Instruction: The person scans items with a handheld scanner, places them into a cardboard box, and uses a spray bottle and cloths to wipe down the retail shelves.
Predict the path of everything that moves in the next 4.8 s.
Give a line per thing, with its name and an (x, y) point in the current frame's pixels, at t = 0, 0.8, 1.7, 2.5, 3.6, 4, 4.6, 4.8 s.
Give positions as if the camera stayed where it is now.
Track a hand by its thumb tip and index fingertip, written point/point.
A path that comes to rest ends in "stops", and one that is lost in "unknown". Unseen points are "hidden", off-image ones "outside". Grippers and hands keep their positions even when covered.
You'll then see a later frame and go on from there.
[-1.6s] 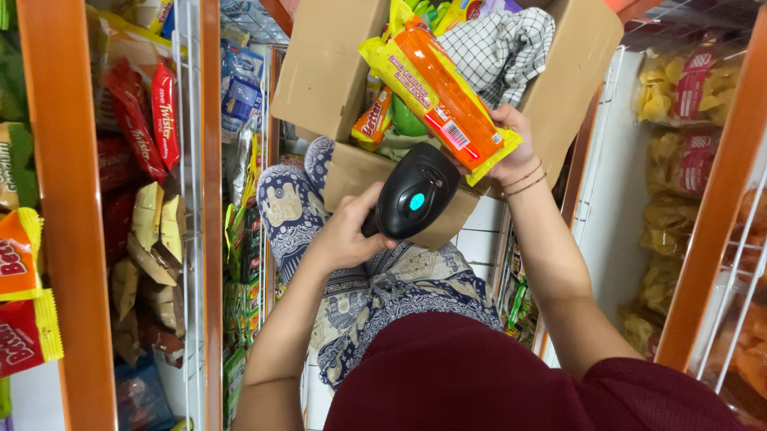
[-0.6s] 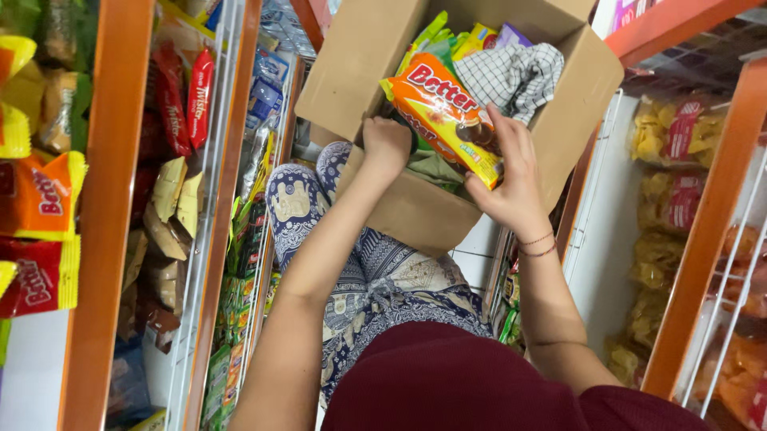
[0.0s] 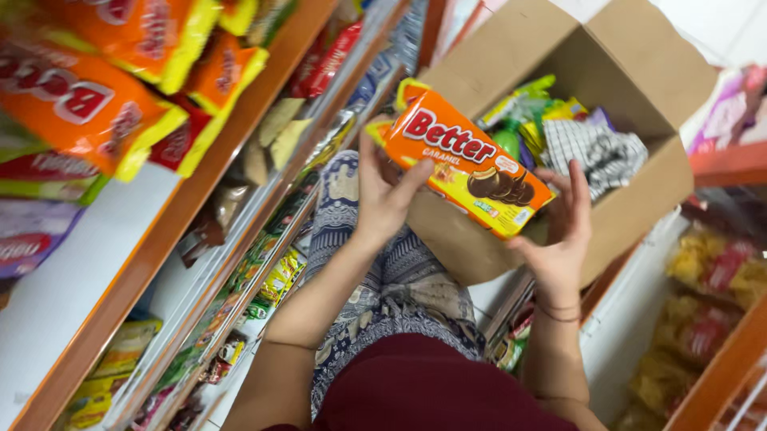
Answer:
orange Better caramel biscuit pack: (461, 159) (337, 249) (203, 88) (173, 54) (125, 18) (123, 3) (68, 16) hidden
left hand: (431, 163)/(400, 121) (338, 357)/(224, 320) (281, 233)/(224, 194) (123, 211)/(64, 211) (164, 201)/(116, 212) (174, 201)/(143, 220) (354, 213)/(341, 222) (431, 205)/(433, 189)
right hand: (505, 240)/(571, 163) (485, 227)/(424, 148) (285, 228)/(332, 112) (191, 138)/(298, 99) (179, 108)/(214, 41) (152, 99)/(203, 28) (373, 141)/(416, 110) (459, 160)/(480, 142)

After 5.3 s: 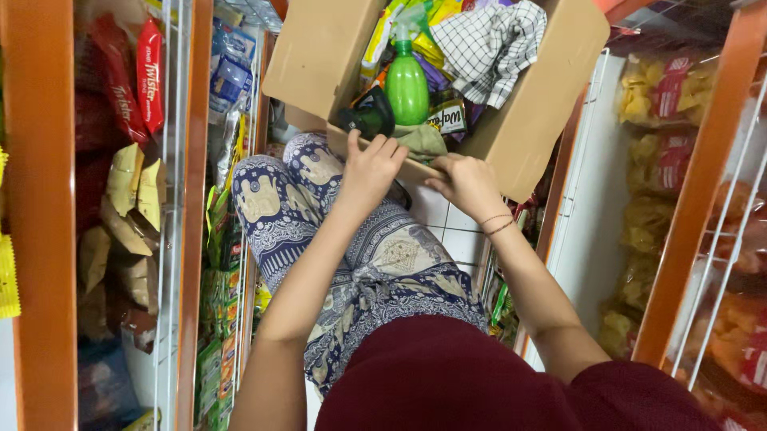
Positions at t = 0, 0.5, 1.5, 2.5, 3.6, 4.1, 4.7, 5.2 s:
open cardboard box: (437, 72) (440, 94) (417, 122) stops
white checkered cloth: (489, 48) (489, 48) (409, 104) hidden (350, 111) stops
olive green cloth: (422, 142) (422, 142) (422, 142) hidden (305, 156) (303, 160) (316, 155) (297, 144)
green and brown Sari Gandum biscuit pack: hidden hidden hidden (415, 163) (391, 169) (395, 160) (443, 160) (364, 177)
left hand: (394, 161)/(401, 154) (388, 184)/(398, 179) (417, 145)/(394, 74) unknown
right hand: (428, 182)/(436, 172) (423, 204)/(433, 192) (423, 99)/(408, 82) (584, 47)/(577, 50) (404, 178)/(397, 151) (391, 151)/(396, 156) (479, 161)/(470, 163) (403, 252)/(382, 161)

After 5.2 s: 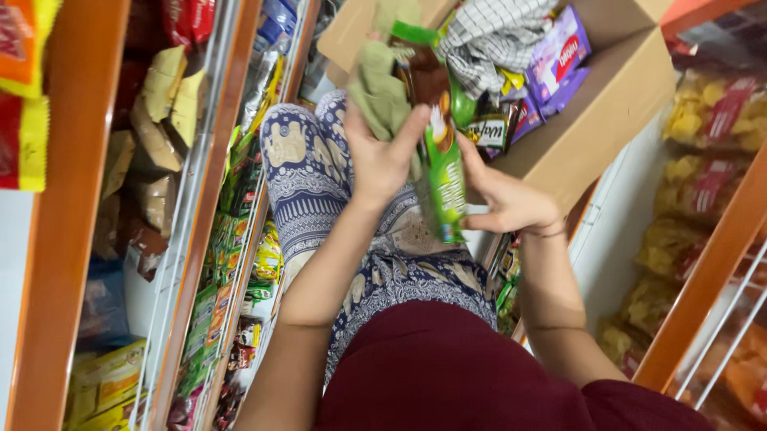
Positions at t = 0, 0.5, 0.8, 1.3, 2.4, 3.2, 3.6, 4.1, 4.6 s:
olive green cloth: (381, 86) (405, 87) (424, 138) (370, 174) (328, 135) (445, 205) (365, 120) (526, 165) (491, 129)
green and brown Sari Gandum biscuit pack: (434, 134) (418, 205) (423, 164) (506, 105) (458, 137) (515, 75) (451, 143) (581, 90) (679, 123)
left hand: (424, 112)/(373, 54) (432, 154)/(418, 86) (440, 195)/(446, 140) (369, 183)/(370, 159) (333, 167)/(311, 112) (436, 254)/(459, 223) (372, 176)/(383, 101) (494, 233)/(532, 195) (459, 157)/(483, 143)
right hand: (465, 212)/(458, 119) (425, 168)/(433, 124) (425, 172)/(438, 115) (533, 137)/(489, 83) (469, 120)/(426, 107) (549, 89)/(495, 57) (476, 151)/(450, 103) (607, 107)/(575, 82) (757, 128)/(728, 80)

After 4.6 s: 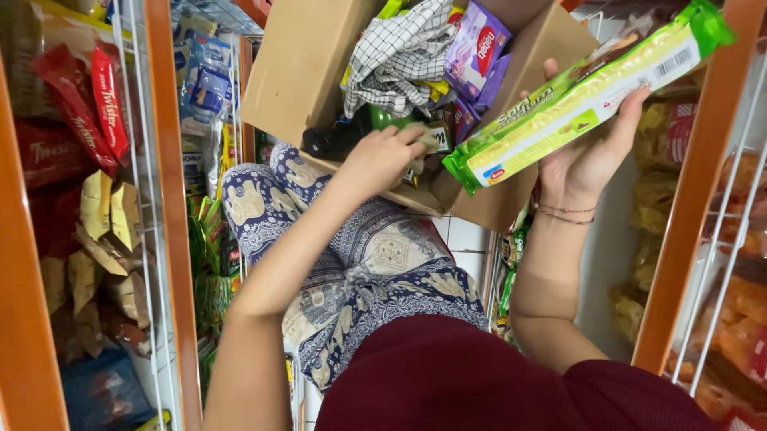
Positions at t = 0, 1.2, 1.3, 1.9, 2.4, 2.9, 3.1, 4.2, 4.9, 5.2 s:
black handheld barcode scanner: (332, 138) (332, 138) (332, 138) (332, 138) (332, 138) (332, 138) hidden hidden hidden (349, 113)
white checkered cloth: (398, 57) (462, 133) (447, 155) (411, 212) (402, 205) (398, 186) (362, 200) (318, 21) (389, 63) (389, 63)
olive green cloth: (419, 138) (344, 150) stops
green and brown Sari Gandum biscuit pack: (587, 98) (467, 128) (456, 65) (409, 99) (397, 110) (425, 94) (480, 123) (395, 170) (494, 121) (448, 131)
left hand: (399, 170)/(418, 151) (440, 194)/(453, 133) (454, 223)/(470, 172) (415, 240)/(439, 211) (410, 241)/(422, 200) (413, 222)/(412, 181) (396, 221)/(385, 175) (347, 70)/(320, 17) (364, 99)/(364, 93) (355, 133)/(354, 132)
right hand: (647, 97)/(611, 53) (492, 117)/(459, 91) (475, 124)/(436, 96) (422, 161)/(400, 127) (412, 166)/(387, 138) (449, 138)/(421, 113) (529, 109)/(467, 77) (418, 151)/(392, 125) (544, 103)/(473, 101) (474, 123)/(437, 99)

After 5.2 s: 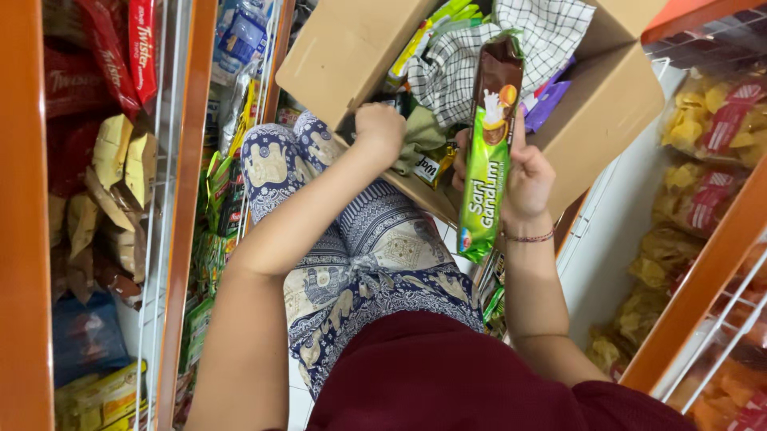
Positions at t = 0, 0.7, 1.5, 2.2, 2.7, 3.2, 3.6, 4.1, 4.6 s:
black handheld barcode scanner: (386, 108) (367, 121) (374, 108) hidden hidden (364, 133) stops
green and brown Sari Gandum biscuit pack: (490, 146) (463, 139) (469, 131) (448, 155) (335, 186) (171, 123) (35, 146) outside outside
left hand: (388, 129)/(388, 127) (363, 176)/(361, 132) (361, 160)/(358, 105) (410, 121)/(413, 95) (284, 157)/(219, 102) outside outside outside outside
right hand: (519, 144)/(486, 113) (470, 168)/(447, 119) (481, 146)/(466, 100) (442, 171)/(463, 103) (405, 258)/(403, 176) (285, 247)/(283, 144) (174, 257)/(177, 135) (19, 157)/outside outside

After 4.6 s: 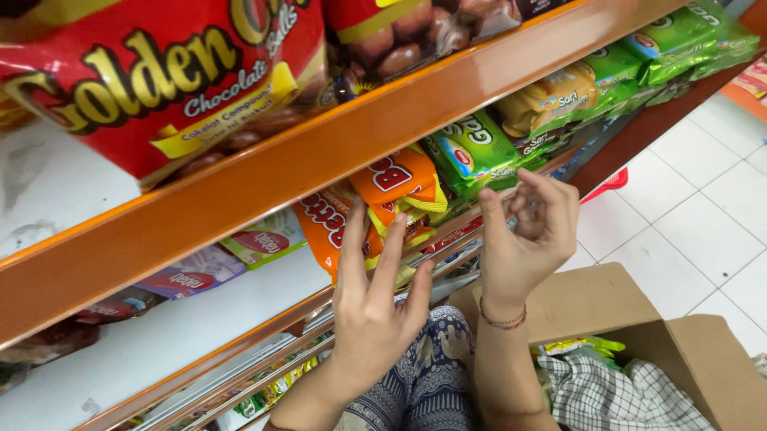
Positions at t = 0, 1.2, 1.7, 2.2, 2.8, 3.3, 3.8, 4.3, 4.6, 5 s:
open cardboard box: (611, 365) (611, 365) (611, 365) (611, 365) (611, 365) (650, 322) (627, 319) (590, 309) stops
white checkered cloth: (617, 395) (617, 395) (669, 321) (628, 287) (617, 280) (602, 273) (571, 273) (537, 264) (551, 282) (551, 282)
green spray bottle: hidden hidden hidden (599, 321) hidden hidden hidden (602, 317) (635, 344) outside
left hand: (425, 264)/(399, 217) (585, 364)/(605, 331) (586, 339)/(628, 314) (593, 294)/(619, 285) (571, 289)/(609, 280) (564, 272)/(596, 264) (547, 278)/(563, 270) (558, 303)/(553, 298) (589, 319)/(602, 294) outside/(475, 402)
right hand: (486, 188)/(520, 172) (632, 327)/(666, 317) (602, 330)/(614, 313) (565, 346)/(578, 343) (584, 295)/(609, 287) (569, 293)/(597, 283) (554, 301)/(569, 291) (588, 314)/(634, 296) (633, 357)/(676, 333) (504, 426)/(459, 342)

